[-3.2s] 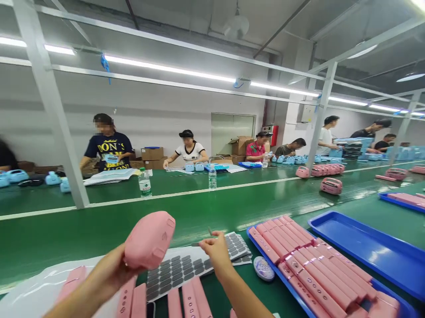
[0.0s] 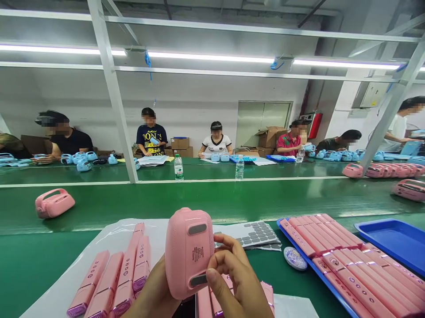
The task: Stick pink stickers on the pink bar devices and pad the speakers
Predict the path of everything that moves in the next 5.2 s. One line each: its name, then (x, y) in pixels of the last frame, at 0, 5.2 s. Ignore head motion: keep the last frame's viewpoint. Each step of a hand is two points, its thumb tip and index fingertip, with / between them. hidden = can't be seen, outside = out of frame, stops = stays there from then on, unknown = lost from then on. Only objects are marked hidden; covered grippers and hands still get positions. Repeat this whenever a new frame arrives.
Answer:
pink speaker with handle: (190, 253) (232, 206)
right hand: (209, 265)/(207, 279) outside

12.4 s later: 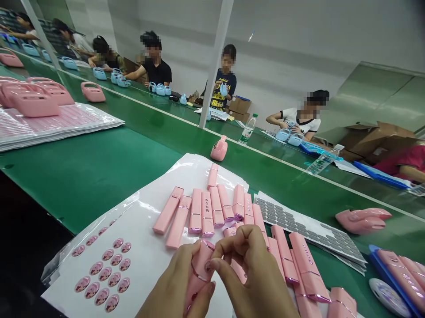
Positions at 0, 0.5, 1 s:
pink bar device: (198, 277) (199, 277) (140, 212)
right hand: (220, 261)/(230, 253) (222, 264)/(235, 257) (174, 295)/(172, 264)

